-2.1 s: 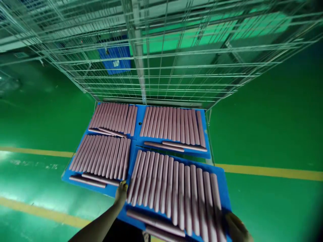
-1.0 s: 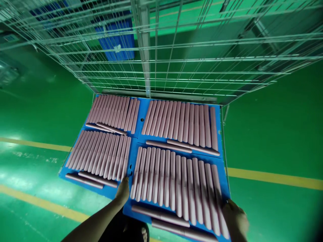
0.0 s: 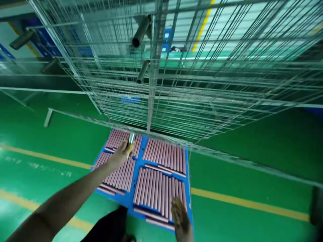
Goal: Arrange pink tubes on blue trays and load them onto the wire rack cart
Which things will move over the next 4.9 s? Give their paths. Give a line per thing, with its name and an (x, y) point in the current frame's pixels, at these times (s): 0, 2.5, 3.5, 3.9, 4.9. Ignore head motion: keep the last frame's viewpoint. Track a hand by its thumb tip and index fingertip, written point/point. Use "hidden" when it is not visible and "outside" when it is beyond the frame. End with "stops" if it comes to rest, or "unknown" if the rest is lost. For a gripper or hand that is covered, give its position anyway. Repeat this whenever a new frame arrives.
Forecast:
hinged wire rack shelf: (149, 132) outside hidden hidden hidden
left hand: (133, 145)/(134, 145) outside unknown

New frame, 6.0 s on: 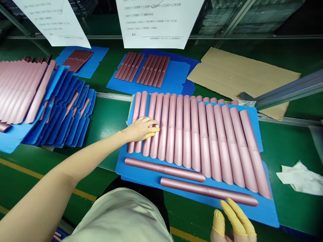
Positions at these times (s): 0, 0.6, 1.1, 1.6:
left hand: (154, 134)/(158, 131) (172, 141)/(174, 139) (187, 144)/(190, 142) (210, 153)/(211, 151)
right hand: (214, 210)/(224, 203) (263, 224)/(281, 220) (300, 219)/(321, 214) (300, 208)/(314, 200)

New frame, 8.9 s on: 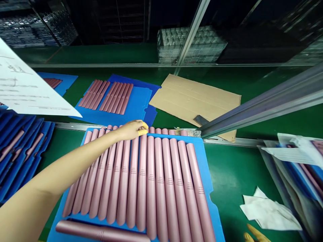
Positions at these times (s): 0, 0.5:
left hand: (146, 131)/(148, 131) (164, 136)/(165, 134)

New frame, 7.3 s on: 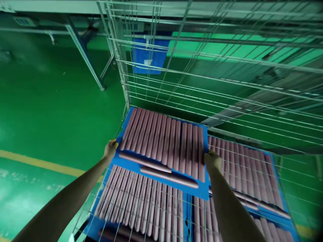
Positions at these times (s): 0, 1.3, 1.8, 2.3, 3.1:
blue tray of pink tubes: (161, 149) (154, 144) (154, 144) hidden hidden
right hand: (203, 149)/(205, 151) outside unknown

